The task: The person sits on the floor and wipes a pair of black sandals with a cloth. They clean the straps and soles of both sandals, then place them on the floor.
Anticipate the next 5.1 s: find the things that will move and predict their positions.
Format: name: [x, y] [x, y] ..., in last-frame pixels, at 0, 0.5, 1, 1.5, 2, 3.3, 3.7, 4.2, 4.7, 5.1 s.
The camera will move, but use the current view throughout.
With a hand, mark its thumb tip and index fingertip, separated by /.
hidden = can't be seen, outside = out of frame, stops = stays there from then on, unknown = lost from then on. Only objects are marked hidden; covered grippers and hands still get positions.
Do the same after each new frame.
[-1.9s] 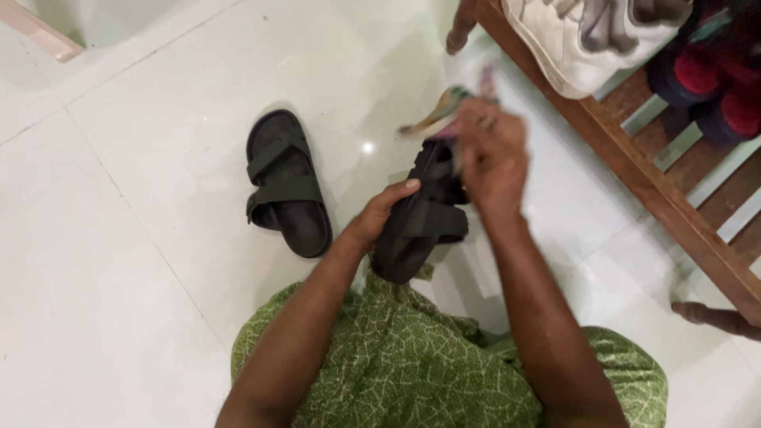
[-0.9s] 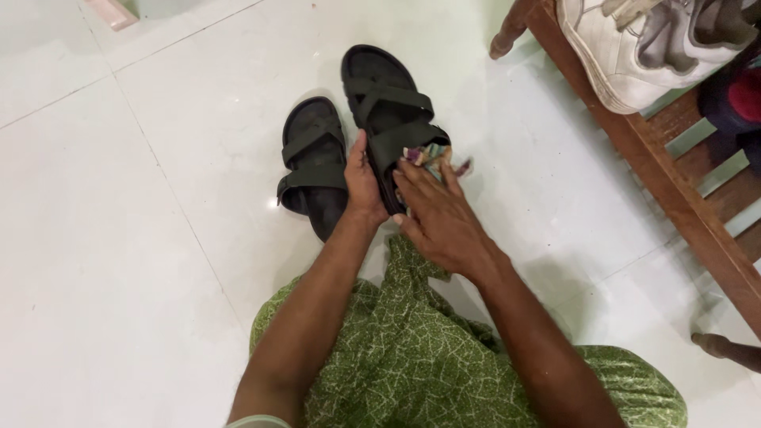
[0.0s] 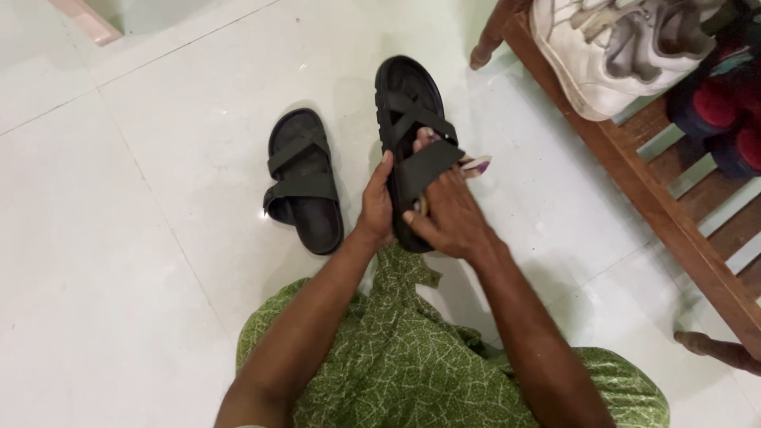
black sandal: [416, 151] [389, 143] [417, 158] [402, 153] [427, 178] [457, 145] stops
black sandal: [303, 181] [303, 181] [303, 181] [303, 181] [303, 181] [303, 181] [313, 168] [434, 199] [438, 191] [360, 149]
striped multicolored cloth: [458, 168] [414, 166] [433, 153] [424, 161] [441, 158] [446, 185] [522, 145] [491, 124] [502, 119] [482, 133]
left hand: [384, 155]/[420, 155] [355, 145]/[394, 135] [390, 158]/[427, 160] [378, 147]/[415, 142] [406, 162]/[433, 166] [415, 183]/[409, 158] [347, 174]/[266, 161] [395, 177]/[400, 152] [395, 175]/[437, 173] [328, 142]/[365, 128]
right hand: [408, 218]/[417, 144] [413, 197]/[415, 174] [425, 228]/[420, 197] [418, 192]/[422, 173] [409, 200]/[426, 167] [447, 207]/[433, 189] [529, 147]/[529, 130] [481, 154]/[484, 126] [485, 146]/[481, 135] [470, 150]/[456, 143]

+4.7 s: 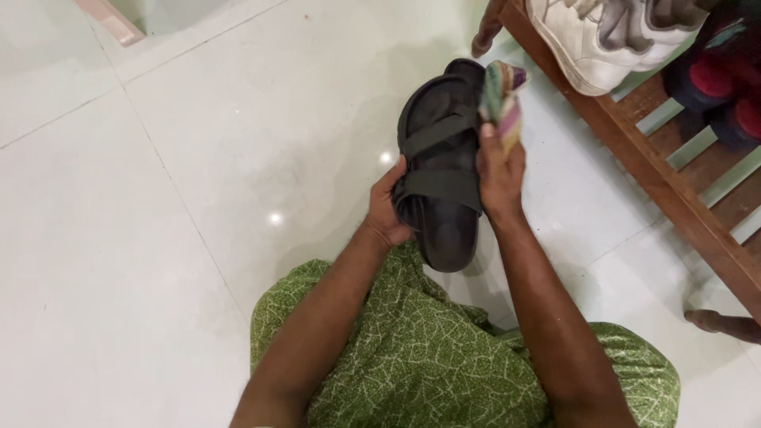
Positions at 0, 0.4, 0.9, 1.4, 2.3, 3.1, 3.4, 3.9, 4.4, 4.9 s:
black sandal: [441, 172] [364, 134] [421, 143] [350, 126] [407, 132] [364, 126] [400, 120] [380, 124] [347, 141] [389, 110]
striped multicolored cloth: [502, 102] [482, 114] [433, 220] [376, 178] [421, 221] [407, 176] [434, 155] [408, 137] [393, 187] [402, 181]
left hand: [400, 158]/[440, 157] [335, 129]/[370, 115] [398, 149]/[434, 146] [327, 126]/[358, 113] [400, 137]/[409, 124] [336, 117]/[375, 113] [383, 128]/[397, 140] [362, 129]/[389, 129] [311, 121]/[357, 119] [352, 128]/[372, 116]
right hand: [486, 128]/[482, 120] [471, 131]/[458, 126] [397, 203]/[416, 170] [366, 221]/[368, 170] [413, 178]/[410, 163] [383, 217]/[392, 183] [379, 200]/[411, 161] [365, 198]/[394, 147] [364, 218]/[380, 201] [381, 215]/[386, 202]

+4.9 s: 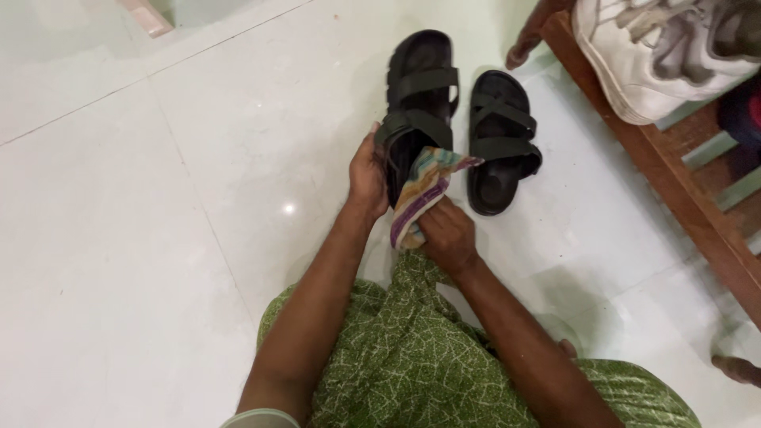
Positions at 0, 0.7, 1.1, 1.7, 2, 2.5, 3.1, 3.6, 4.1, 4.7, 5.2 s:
black sandal: [419, 117] [416, 124] [463, 164] [448, 149] [477, 166] [478, 167] [513, 176] [464, 151] [457, 157] [435, 153] [417, 137]
striped multicolored cloth: [426, 190] [483, 170] [557, 123] [494, 154] [578, 116] [546, 134] [576, 157] [555, 123] [531, 112] [468, 142] [454, 148]
left hand: [378, 132]/[400, 121] [388, 138]/[418, 137] [434, 171]/[446, 172] [422, 162]/[425, 158] [440, 183]/[440, 155] [463, 204]/[449, 159] [465, 218]/[478, 169] [441, 194]/[431, 145] [418, 172]/[425, 149] [437, 191]/[442, 168] [426, 191]/[439, 160]
right hand: [402, 223]/[408, 211] [521, 176]/[506, 167] [522, 143]/[511, 143] [464, 172]/[499, 132] [564, 131]/[548, 125] [502, 145]/[502, 146] [556, 124]/[536, 134] [532, 159]/[555, 124] [503, 144]/[517, 121] [433, 213]/[442, 171] [410, 220]/[419, 193]

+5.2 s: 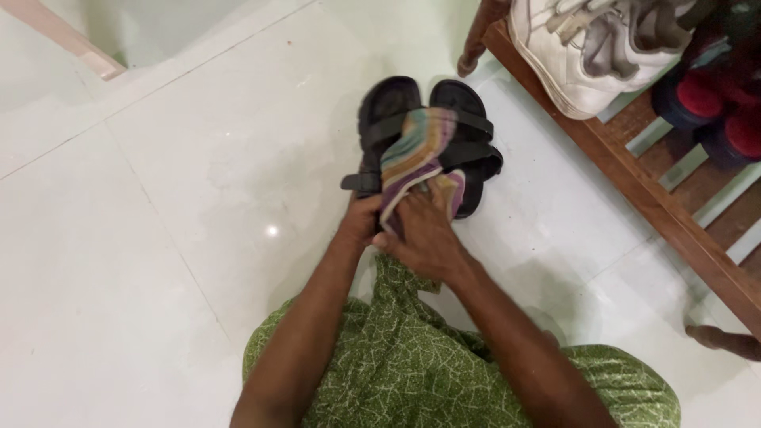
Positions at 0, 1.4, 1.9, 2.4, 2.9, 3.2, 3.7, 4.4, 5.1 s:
black sandal: [385, 151] [378, 158] [434, 197] [436, 196] [446, 194] [392, 151] [453, 205] [424, 157] [366, 134]
striped multicolored cloth: [419, 160] [418, 165] [512, 145] [514, 157] [527, 137] [437, 135] [540, 123] [457, 156] [402, 194]
left hand: [399, 203]/[410, 171] [368, 196]/[382, 168] [390, 226]/[406, 181] [396, 227]/[412, 179] [416, 214]/[411, 177] [375, 169]/[387, 161] [428, 206]/[434, 192] [400, 174]/[403, 173] [358, 149]/[358, 144]
right hand: [381, 234]/[392, 205] [443, 179]/[440, 173] [488, 145]/[496, 134] [498, 152]/[496, 148] [507, 129]/[506, 136] [417, 186]/[409, 183] [519, 142]/[516, 123] [414, 196]/[430, 177] [374, 249]/[385, 223]

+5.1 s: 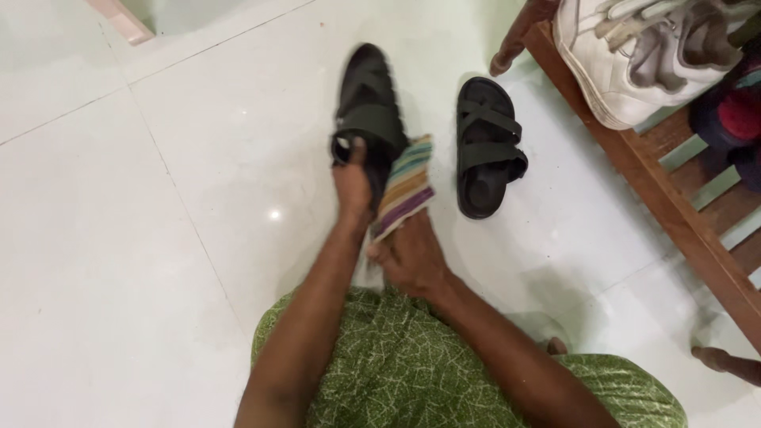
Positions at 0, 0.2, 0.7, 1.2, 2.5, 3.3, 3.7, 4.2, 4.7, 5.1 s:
black sandal: [369, 122] [440, 175] [359, 136] [389, 116] [335, 148] [405, 152] [343, 137] [388, 178] [364, 158] [385, 138]
striped multicolored cloth: [405, 187] [498, 132] [410, 185] [470, 142] [411, 180] [433, 175] [415, 194] [429, 165] [413, 157] [479, 160]
left hand: [360, 138]/[359, 133] [419, 177]/[416, 169] [364, 153]/[360, 149] [360, 177]/[383, 137] [313, 147]/[349, 128] [377, 160]/[412, 153] [298, 134]/[338, 111] [368, 142]/[398, 149] [328, 141]/[357, 128] [296, 146]/[328, 126]
right hand: [375, 242]/[386, 215] [459, 165]/[479, 141] [366, 239]/[382, 194] [446, 167]/[450, 153] [395, 206]/[399, 217] [381, 209]/[402, 194] [391, 221]/[398, 200] [441, 196]/[431, 194] [408, 216]/[411, 174] [445, 185]/[455, 141]

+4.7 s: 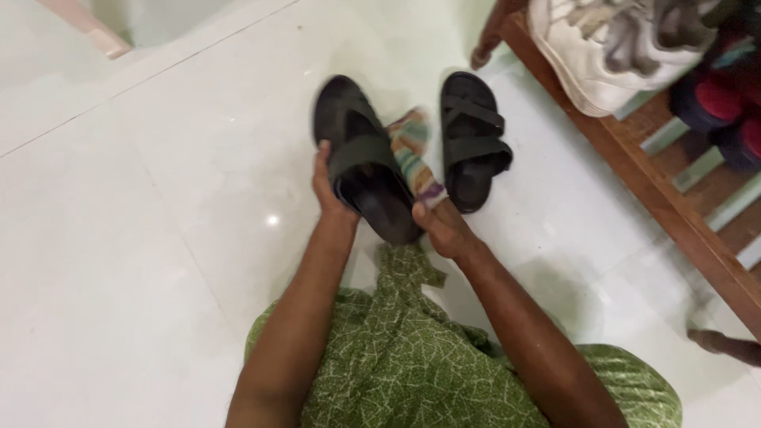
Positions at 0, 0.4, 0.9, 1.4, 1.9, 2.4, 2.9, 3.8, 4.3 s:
black sandal: [365, 159] [385, 139] [440, 207] [367, 147] [442, 197] [353, 146] [404, 161] [356, 150] [386, 149]
striped multicolored cloth: [414, 157] [479, 159] [490, 133] [400, 163] [506, 112] [410, 168] [446, 156] [404, 184] [433, 170]
left hand: [328, 143]/[358, 130] [297, 148]/[329, 128] [427, 182]/[445, 206] [357, 142]/[389, 146] [425, 175]/[442, 191] [328, 136]/[364, 137] [392, 157]/[398, 178] [339, 146]/[363, 155] [374, 147]/[384, 174]
right hand: [409, 217]/[412, 174] [445, 185]/[455, 141] [499, 137]/[485, 140] [381, 223]/[394, 166] [486, 133]/[473, 133] [382, 216]/[382, 222] [437, 180]/[431, 193] [397, 203]/[397, 190] [430, 169]/[419, 172]

